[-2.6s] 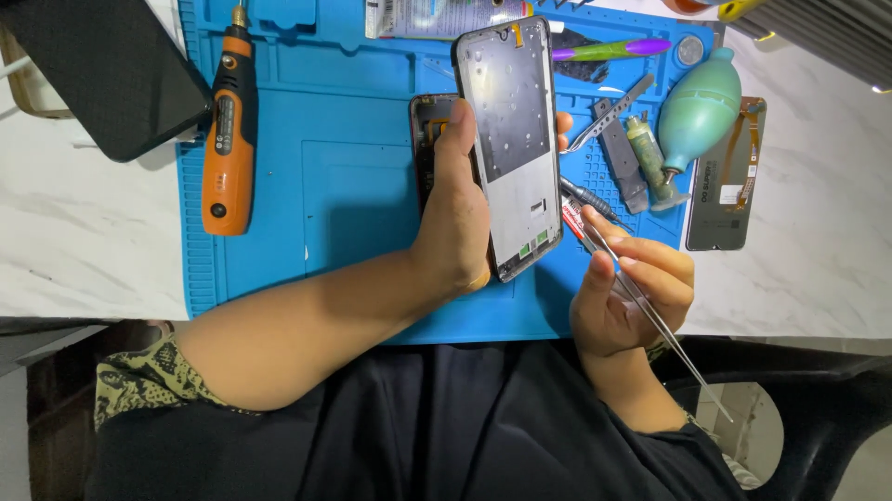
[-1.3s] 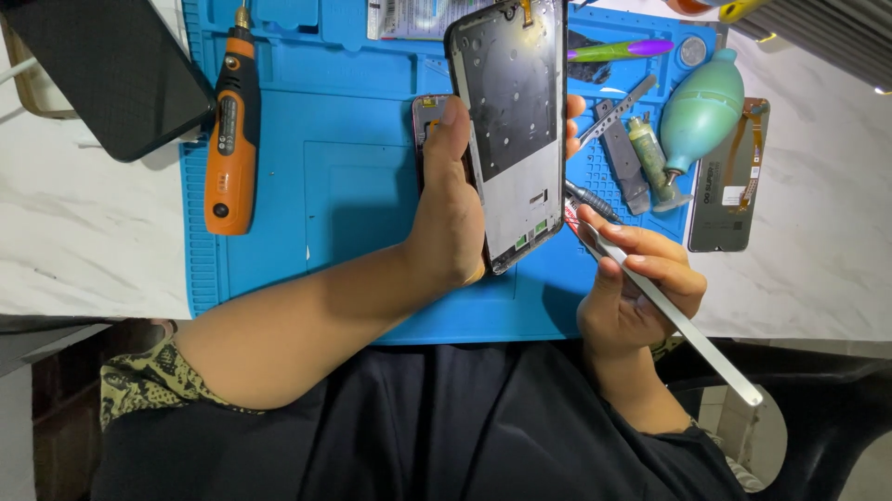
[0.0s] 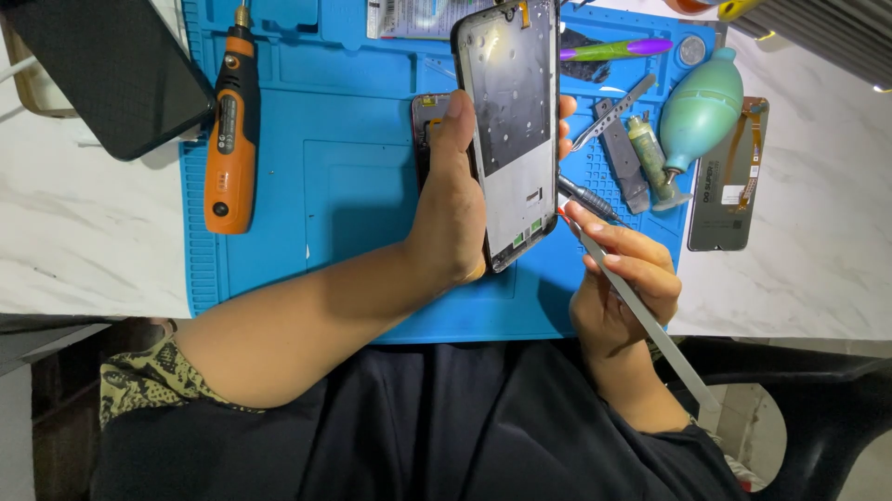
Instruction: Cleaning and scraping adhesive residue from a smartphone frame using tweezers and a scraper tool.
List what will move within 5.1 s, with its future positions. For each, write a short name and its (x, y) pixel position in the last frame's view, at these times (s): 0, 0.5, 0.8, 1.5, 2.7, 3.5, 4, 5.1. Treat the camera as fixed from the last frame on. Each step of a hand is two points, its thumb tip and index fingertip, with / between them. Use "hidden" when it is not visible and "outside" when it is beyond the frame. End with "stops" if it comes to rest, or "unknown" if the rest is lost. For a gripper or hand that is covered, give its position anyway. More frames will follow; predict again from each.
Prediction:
long metal tweezers: (638, 309) (646, 312) (645, 315) (640, 311) (676, 260) (684, 272) (670, 272) (700, 277)
left hand: (458, 95)/(555, 94) (441, 85)/(539, 76) (444, 85)/(541, 79) (440, 85)/(538, 80) (439, 91)/(550, 90) (434, 91)/(545, 86) (443, 95)/(547, 90) (440, 89)/(546, 77)
right hand: (593, 256)/(610, 259) (596, 261)/(614, 264) (601, 267)/(620, 269) (593, 261)/(611, 263) (610, 243)/(631, 236) (618, 246)/(645, 242) (610, 246)/(630, 243) (625, 260)/(639, 247)

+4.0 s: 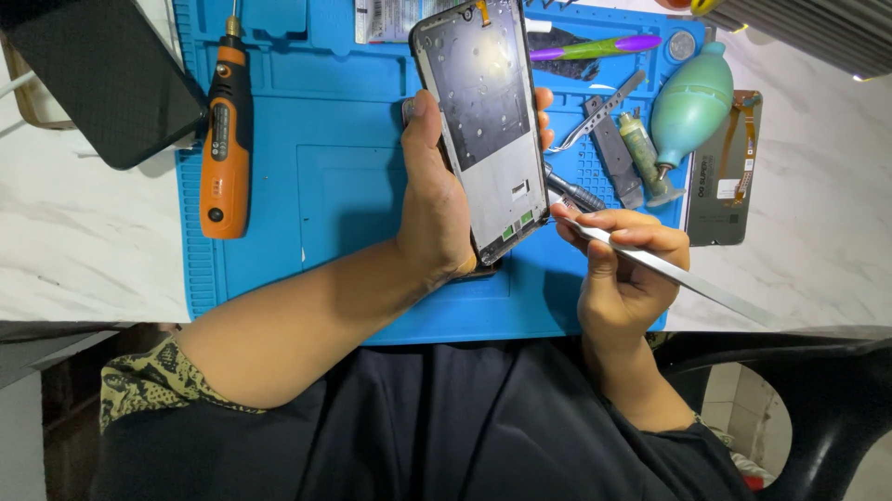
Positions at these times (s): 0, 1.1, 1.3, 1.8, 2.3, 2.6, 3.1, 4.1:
long metal tweezers: (661, 266) (689, 271) (679, 284) (667, 286) (668, 280) (644, 309) (668, 284) (683, 268)
left hand: (425, 96)/(530, 87) (421, 89)/(527, 75) (434, 98)/(539, 84) (441, 113)/(542, 89) (438, 112)/(537, 91) (425, 112)/(528, 80) (428, 113)/(530, 79) (432, 106)/(540, 88)
right hand: (600, 241)/(621, 238) (614, 255)/(629, 242) (599, 250)/(615, 242) (596, 247)/(611, 240) (595, 248)/(606, 240) (569, 268)/(581, 263) (590, 249)/(607, 244) (603, 248)/(622, 235)

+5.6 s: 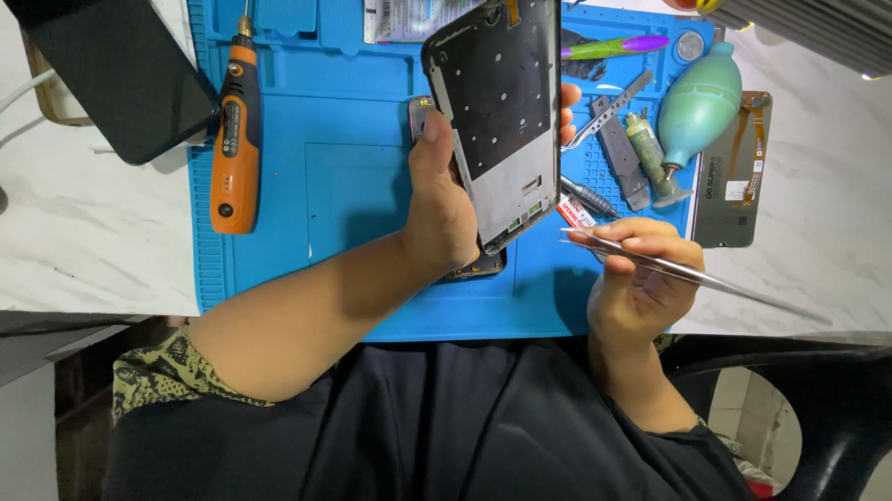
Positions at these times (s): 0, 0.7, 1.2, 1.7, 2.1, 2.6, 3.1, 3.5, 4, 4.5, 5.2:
smartphone frame with black and silver plate: (500, 125) (508, 134) (509, 130) (507, 130) (486, 126) (480, 124) (488, 129) stops
long metal tweezers: (691, 274) (649, 289) (655, 286) (653, 287) (644, 297) (653, 302) (645, 305) (647, 302) (644, 302) stops
left hand: (436, 121)/(548, 78) (446, 141)/(554, 90) (448, 138)/(553, 87) (449, 137)/(553, 88) (419, 106)/(532, 75) (411, 105)/(527, 72) (417, 119)/(542, 80) (418, 119)/(540, 76) stops
right hand: (619, 257)/(633, 244) (590, 250)/(617, 238) (594, 249)/(617, 242) (590, 250)/(616, 241) (587, 257)/(616, 252) (589, 267)/(619, 261) (583, 263)/(609, 260) (586, 261)/(612, 259) (583, 261)/(608, 259) (572, 267)/(589, 264) (574, 269)/(596, 262)

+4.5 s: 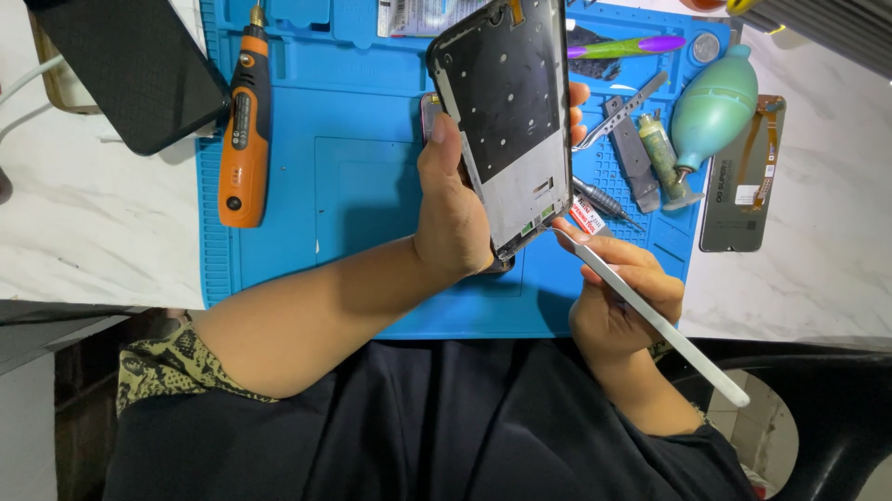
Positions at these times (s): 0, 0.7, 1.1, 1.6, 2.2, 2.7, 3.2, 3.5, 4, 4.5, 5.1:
smartphone frame with black and silver plate: (507, 128) (506, 128) (508, 128) (504, 125) (532, 134) (563, 144) (557, 153) (573, 208) (569, 213) (542, 167) (519, 118)
long metal tweezers: (649, 313) (655, 312) (652, 312) (660, 330) (674, 286) (716, 299) (691, 284) (744, 251) (714, 198) (734, 198) (666, 227)
left hand: (440, 120)/(557, 78) (437, 115)/(556, 72) (441, 117)/(558, 75) (434, 109)/(561, 77) (453, 146)/(594, 97) (535, 135)/(609, 108) (566, 152)/(600, 128) (586, 218)/(643, 173) (589, 196)/(641, 173) (546, 128)/(605, 118) (460, 54)/(578, 60)
right hand: (586, 270)/(602, 268) (588, 272)/(610, 266) (588, 272)/(601, 269) (586, 287)/(596, 280) (641, 263)/(655, 243) (667, 280)/(668, 250) (644, 264)/(639, 265) (743, 230)/(714, 224) (720, 184)/(699, 182) (747, 186)/(726, 177) (595, 216)/(612, 222)

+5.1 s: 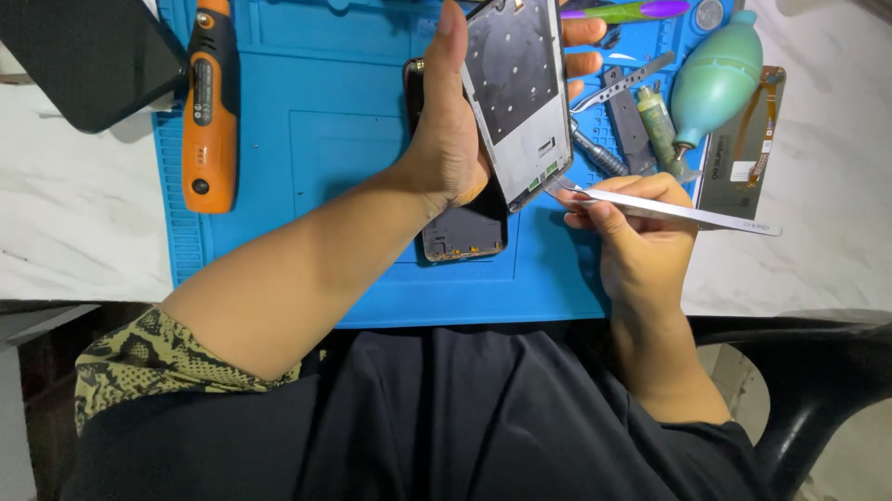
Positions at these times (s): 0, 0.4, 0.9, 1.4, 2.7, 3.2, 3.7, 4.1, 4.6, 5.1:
long metal tweezers: (672, 210) (652, 205) (653, 207) (652, 206) (657, 209) (662, 207) (668, 205) (670, 203) (660, 210) (652, 212)
left hand: (449, 20)/(583, 26) (447, 16)/(580, 34) (445, 34)/(584, 42) (454, 43)/(589, 49) (442, 30)/(576, 52) stops
right hand: (596, 200)/(613, 206) (571, 204)/(588, 212) (574, 204)/(592, 212) (573, 199)/(589, 211) (573, 200)/(596, 213) (579, 194)/(597, 203) (587, 187)/(607, 199) (590, 184)/(610, 196) (578, 204)/(603, 216) (568, 206)/(596, 216)

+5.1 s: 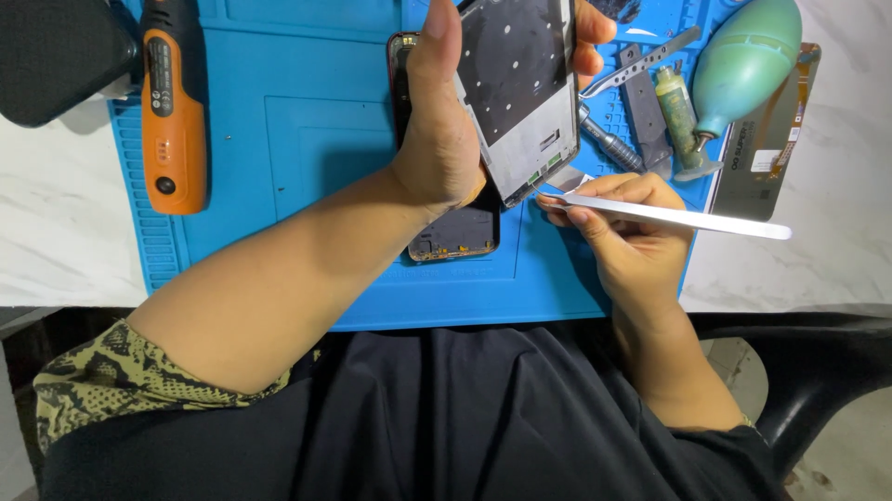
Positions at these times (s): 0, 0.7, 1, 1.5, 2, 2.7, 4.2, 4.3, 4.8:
long metal tweezers: (669, 216) (674, 213) (671, 215) (666, 219) (658, 222) (650, 223) (677, 208) (675, 211) (653, 221)
left hand: (434, 8)/(596, 35) (436, 16)/(592, 37) (435, 15)/(589, 35) (432, 26)/(580, 38) (430, 23)/(578, 33) (431, 28)/(582, 40) (428, 30)/(577, 41) (428, 31)/(579, 40) (437, 26)/(574, 38)
right hand: (577, 206)/(607, 217) (581, 198)/(606, 208) (582, 201)/(606, 208) (575, 208)/(606, 216) (564, 217)/(597, 225) (559, 222)/(592, 230) (584, 190)/(606, 200) (582, 192)/(604, 205) (561, 218)/(589, 222)

